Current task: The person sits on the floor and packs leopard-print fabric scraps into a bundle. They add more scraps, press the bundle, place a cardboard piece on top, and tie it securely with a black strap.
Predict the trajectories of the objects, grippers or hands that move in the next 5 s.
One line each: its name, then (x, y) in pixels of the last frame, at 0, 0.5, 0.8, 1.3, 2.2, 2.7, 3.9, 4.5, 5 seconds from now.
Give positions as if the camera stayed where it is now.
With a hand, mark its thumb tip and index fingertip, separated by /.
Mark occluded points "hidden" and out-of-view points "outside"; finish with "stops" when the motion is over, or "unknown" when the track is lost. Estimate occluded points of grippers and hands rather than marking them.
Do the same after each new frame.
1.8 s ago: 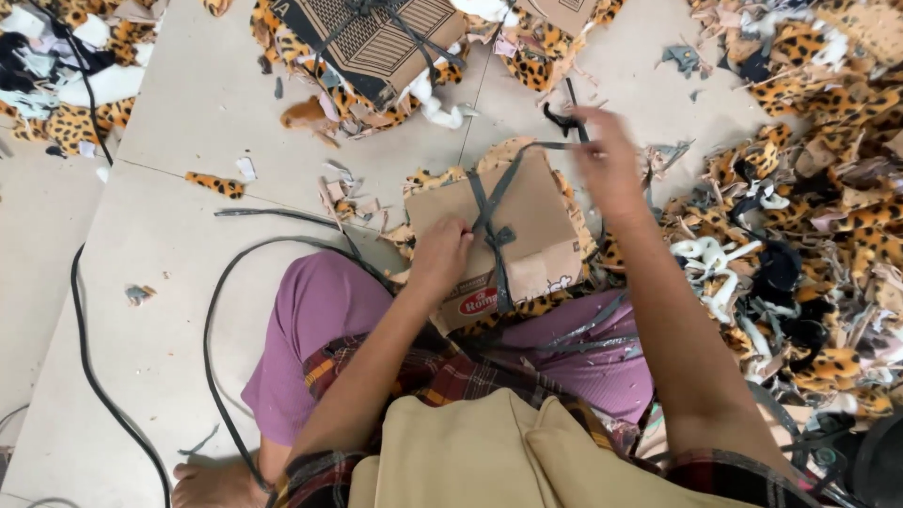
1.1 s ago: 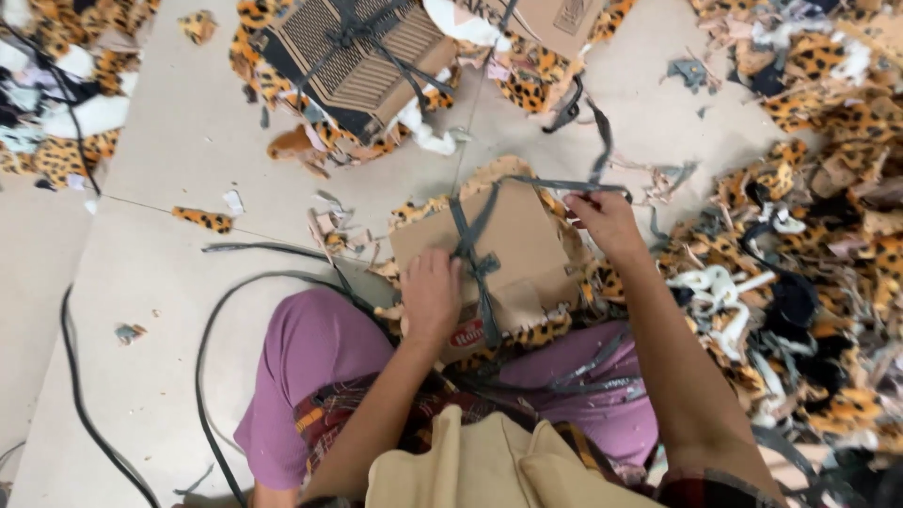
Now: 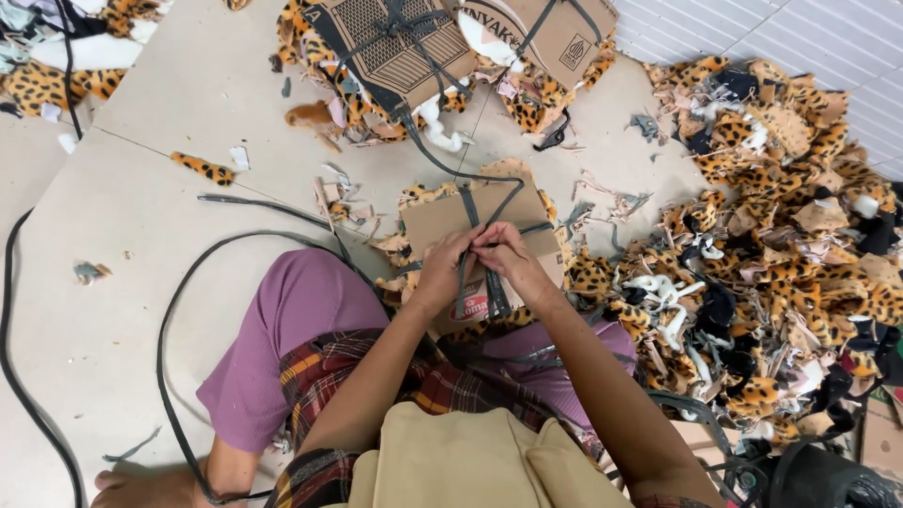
cardboard-topped bundle of leopard-print scraps with red Roma logo: (480, 251) (480, 251) (480, 251) (480, 251) (480, 251) (480, 251) (510, 260) (506, 260) (487, 252)
black tying strap: (483, 231) (482, 232) (484, 236) (489, 239) (504, 223) (470, 240) (508, 257) (501, 259) (491, 252)
left hand: (476, 257)/(484, 225) (469, 240)/(482, 234) (446, 221)/(454, 232) (427, 238)/(436, 248) (453, 236)/(456, 243) (449, 232)/(454, 244) (463, 207)/(477, 220) (480, 214)/(481, 230) (488, 263)/(487, 290)
right hand: (488, 248)/(483, 236) (493, 220)/(496, 221) (526, 225)/(529, 228) (551, 223)/(548, 229) (698, 170)/(730, 187) (474, 242)/(475, 240) (553, 283)/(550, 278) (526, 289)/(525, 291) (519, 278)/(514, 288)

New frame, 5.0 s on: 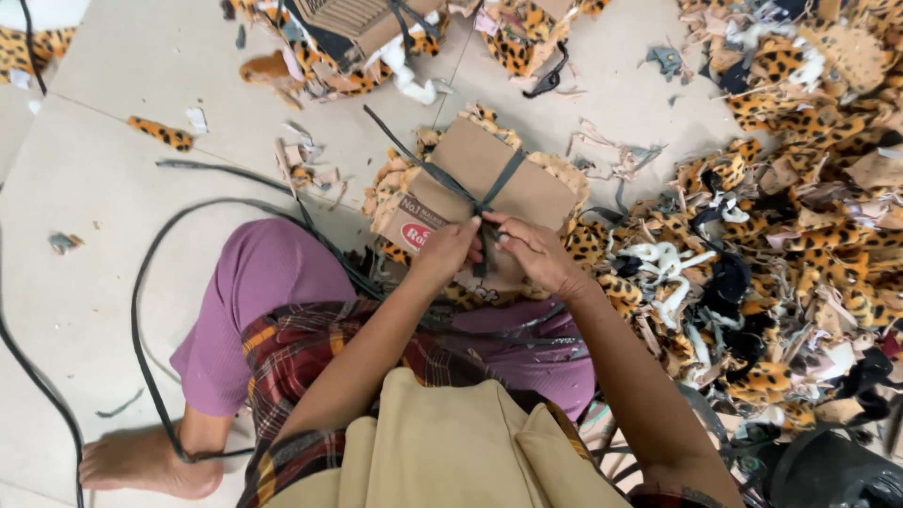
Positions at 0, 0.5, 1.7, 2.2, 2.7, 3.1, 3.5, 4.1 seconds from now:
cardboard-topped bundle of leopard-print scraps with red Roma logo: (480, 209) (475, 203) (471, 201) (473, 194) (434, 229) (427, 238) (424, 230) (423, 245)
black tying strap: (478, 210) (480, 212) (477, 193) (481, 188) (412, 245) (419, 241) (416, 232) (415, 235)
left hand: (477, 221)/(479, 250) (482, 222)/(480, 241) (467, 224)/(455, 228) (442, 230)/(441, 247) (490, 211)/(482, 236) (478, 245)/(465, 266) (478, 243)/(469, 251) (474, 220)/(471, 249)
right hand: (503, 239)/(499, 250) (503, 255)/(510, 258) (517, 107)/(515, 104) (526, 92)/(521, 94) (400, 303)/(400, 281) (401, 337)/(391, 327) (442, 384)/(433, 392) (430, 283)/(427, 278)

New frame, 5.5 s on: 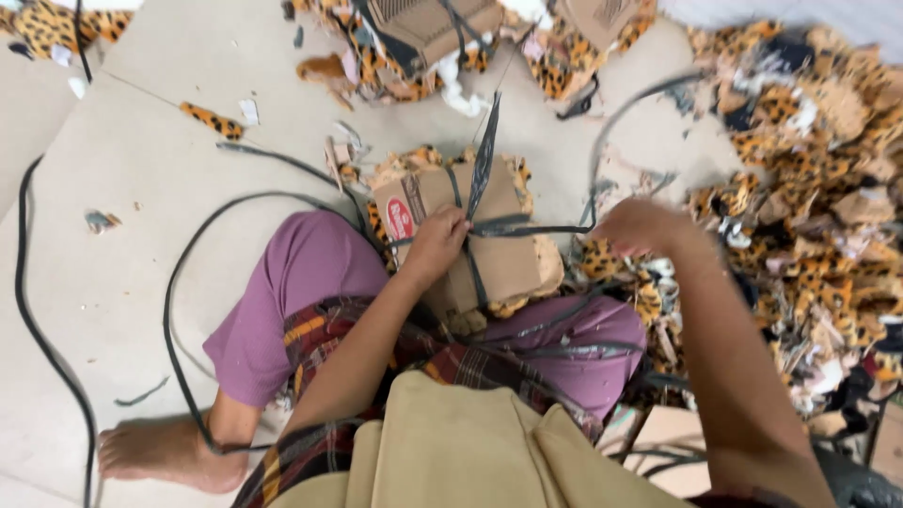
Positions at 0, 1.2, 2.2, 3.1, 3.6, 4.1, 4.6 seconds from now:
cardboard-topped bundle of leopard-print scraps with red Roma logo: (466, 237) (466, 237) (466, 237) (466, 237) (466, 237) (454, 229) (474, 206)
black tying strap: (480, 226) (477, 228) (483, 239) (474, 229) (476, 225) (457, 216) (473, 198)
left hand: (467, 224)/(465, 230) (473, 234)/(471, 235) (480, 243)/(478, 244) (472, 240)/(469, 225) (464, 226)/(459, 228) (430, 223)/(416, 218) (435, 199)/(398, 171)
right hand: (627, 239)/(614, 246) (483, 213)/(494, 223) (492, 237)/(488, 246) (482, 226)/(482, 231) (486, 231)/(498, 215) (506, 228)/(531, 189) (512, 221)/(541, 203)

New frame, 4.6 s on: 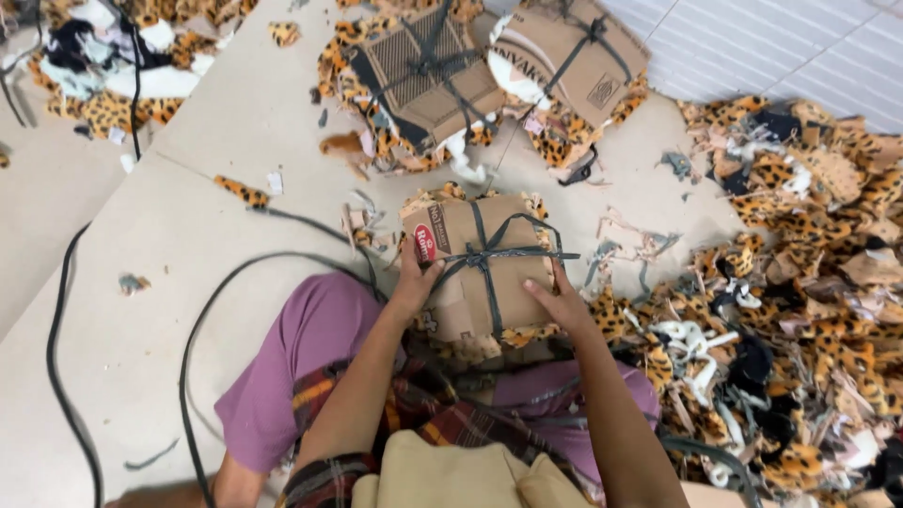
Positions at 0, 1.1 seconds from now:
cardboard-topped bundle of leopard-print scraps with red Roma logo: (483, 265) (561, 62)
black tying strap: (483, 257) (553, 80)
left hand: (446, 259)/(411, 234) (494, 67)/(441, 46)
right hand: (520, 277)/(550, 259) (580, 98)/(638, 46)

